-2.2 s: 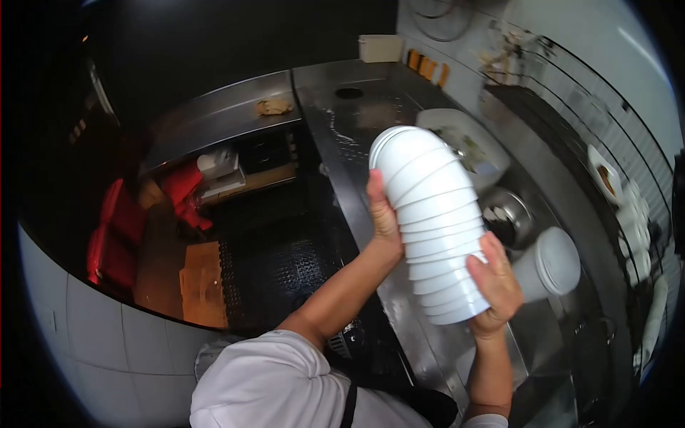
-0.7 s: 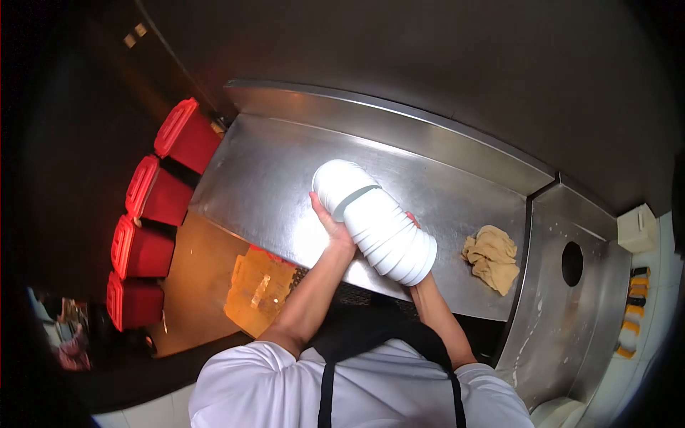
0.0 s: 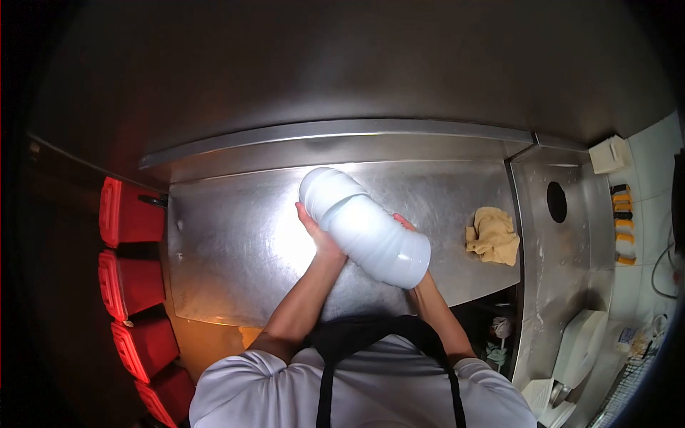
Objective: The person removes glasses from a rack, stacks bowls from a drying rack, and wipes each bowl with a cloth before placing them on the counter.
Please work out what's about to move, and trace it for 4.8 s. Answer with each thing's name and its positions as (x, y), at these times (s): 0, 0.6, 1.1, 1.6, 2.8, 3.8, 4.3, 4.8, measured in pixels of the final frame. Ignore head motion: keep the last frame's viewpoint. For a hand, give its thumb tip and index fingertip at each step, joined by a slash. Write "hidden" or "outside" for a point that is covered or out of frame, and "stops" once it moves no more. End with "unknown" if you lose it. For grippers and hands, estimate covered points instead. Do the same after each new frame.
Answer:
tall stack of white bowls: (383, 244) (392, 229) (400, 209) (390, 205) (363, 168) (353, 168) stops
short stack of white bowls: (329, 197) (322, 185) (301, 181) (300, 179) (301, 175) (298, 178) stops
left hand: (294, 204)/(331, 185) (296, 186)/(321, 168) (265, 188)/(297, 168) (267, 192)/(310, 169) (279, 193)/(332, 176) (270, 185)/(316, 186) (275, 202)/(293, 196) (309, 203)/(263, 163)
right hand: (399, 222)/(384, 216) (388, 207)/(373, 204) (401, 199)/(386, 191) (397, 193)/(382, 186) (388, 152)/(381, 142) (350, 231)/(363, 212) (299, 220)/(299, 195) (306, 210)/(303, 203)

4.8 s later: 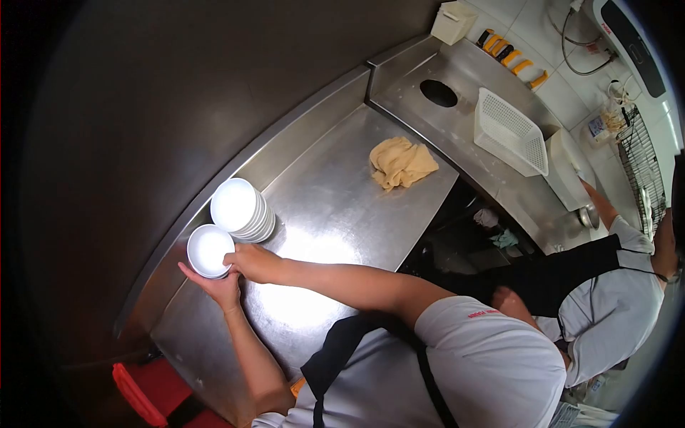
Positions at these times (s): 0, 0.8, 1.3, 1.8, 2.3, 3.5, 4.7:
tan cloth: (401, 163) (401, 163) (401, 163) (401, 163) (392, 164) (341, 240) (360, 233)
left hand: (235, 262)/(182, 260) (239, 260)/(193, 262) (235, 263)/(200, 258) (232, 261)/(193, 262) (233, 302)/(200, 305) (296, 229)/(299, 223) (295, 240)/(277, 227)
right hand: (236, 269)/(230, 265) (235, 280)/(222, 245) (224, 278)/(221, 240) (238, 288)/(225, 262) (387, 153)/(408, 136) (379, 224)/(365, 196) (383, 197)/(366, 194)

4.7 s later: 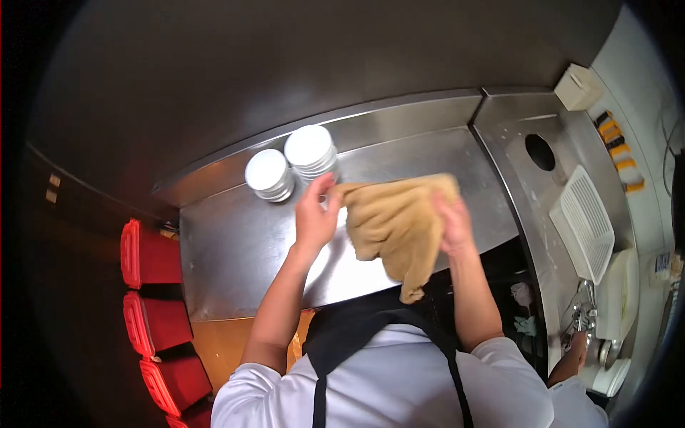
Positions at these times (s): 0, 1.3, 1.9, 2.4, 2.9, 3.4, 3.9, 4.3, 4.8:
tan cloth: (398, 227) (350, 239) (360, 239) (359, 240) (358, 237) (355, 230) (381, 257) (360, 239) (347, 243)
white bowl: hidden (262, 170) (266, 171) (266, 170) (258, 207) (330, 212) (355, 230) (328, 231) (318, 232)
left hand: (338, 195)/(330, 177) (260, 187)/(263, 182) (258, 181)/(262, 175) (261, 175)/(261, 174) (236, 212)/(247, 203) (340, 236)/(345, 227) (332, 231)/(343, 215) (319, 221)/(335, 205) (314, 218)/(325, 203)
right hand: (426, 197)/(415, 190) (344, 236)/(349, 222) (356, 237)/(360, 221) (356, 239)/(359, 224) (338, 259)/(343, 240) (336, 240)/(339, 227) (373, 207)/(366, 207) (320, 265)/(325, 237) (313, 263)/(320, 242)

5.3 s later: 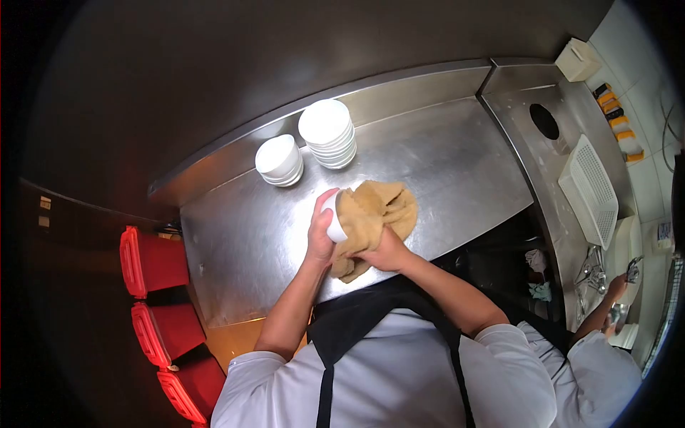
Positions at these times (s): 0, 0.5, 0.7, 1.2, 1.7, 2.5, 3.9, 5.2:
tan cloth: (374, 219) (372, 209) (385, 221) (377, 229) (398, 202) (365, 240) (375, 212) (362, 201)
white bowl: (335, 216) (333, 229) (344, 222) (340, 228) (347, 210) (297, 208) (233, 205) (238, 203)
white bowl: (277, 154) (277, 154) (277, 154) (277, 154) (277, 154) (277, 154) (277, 154) (342, 213)
left hand: (325, 207)/(339, 191) (332, 203)/(356, 199) (344, 210)/(354, 199) (334, 201)/(349, 202) (335, 211)/(342, 200) (318, 227)/(316, 222) (260, 210)/(253, 199) (353, 232)/(356, 223)
right hand: (350, 248)/(349, 227) (351, 259)/(350, 233) (342, 254)/(343, 238) (344, 246)/(344, 231) (397, 192)/(396, 183) (380, 193)/(368, 195) (366, 196)/(376, 190) (335, 229)/(335, 218)

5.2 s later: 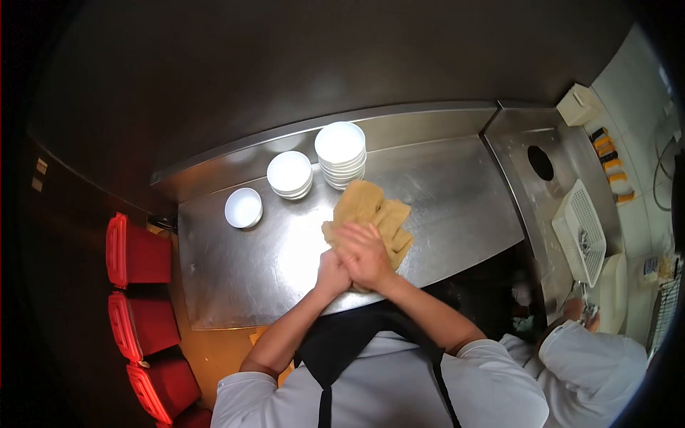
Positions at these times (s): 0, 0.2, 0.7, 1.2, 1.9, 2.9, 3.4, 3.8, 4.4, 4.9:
tan cloth: (370, 223) (371, 232) (379, 232) (376, 230) (377, 250) (366, 256) (363, 262) (381, 236) (363, 267) (416, 215)
white bowl: (347, 232) (357, 243) (352, 228) (347, 230) (340, 232) (330, 237) (325, 249) (330, 224) (342, 213) (238, 203)
left hand: (356, 251)/(359, 244) (363, 257)/(368, 251) (365, 246)/(366, 243) (364, 247)/(369, 243) (345, 232)/(340, 206) (323, 222)/(340, 218) (301, 224)/(333, 220) (324, 238)/(329, 221) (346, 242)/(344, 226) (254, 217)/(253, 212)
right hand: (342, 246)/(342, 236) (362, 220)/(357, 218) (366, 232)/(365, 226) (360, 233)/(361, 218) (337, 272)/(335, 248) (331, 272)/(333, 244) (337, 255)/(334, 242) (368, 235)/(369, 223) (365, 216)/(349, 221) (451, 184)/(436, 179)

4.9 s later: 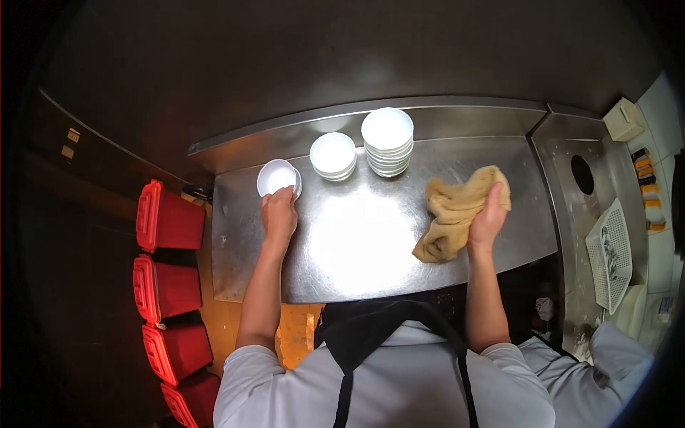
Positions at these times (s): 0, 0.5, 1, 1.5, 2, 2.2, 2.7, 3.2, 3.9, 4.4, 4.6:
tan cloth: (458, 212) (433, 231) (435, 234) (435, 233) (436, 232) (436, 230) (416, 236) (428, 250) (395, 244) (396, 247) (384, 243)
white bowl: (332, 152) (332, 152) (336, 152) (336, 152) (334, 151) (334, 165) (388, 214) (396, 227) (365, 222) (363, 229) (347, 234)
left hand: (292, 195)/(292, 190) (310, 183)/(303, 169) (338, 173)/(337, 175) (333, 173)/(333, 171) (328, 169)/(330, 167) (336, 188)/(339, 184) (390, 231)/(394, 223) (373, 234)/(381, 222) (362, 204)/(371, 193) (355, 210)/(370, 206) (347, 204)/(371, 207)
right hand: (497, 185)/(482, 178) (418, 219)/(417, 215) (416, 223)/(416, 219) (417, 223)/(417, 217) (426, 221)/(426, 213) (423, 222)/(427, 211) (410, 207)/(400, 204) (423, 201)/(408, 202) (365, 257)/(364, 239) (355, 263)/(354, 249) (365, 267)/(353, 248)

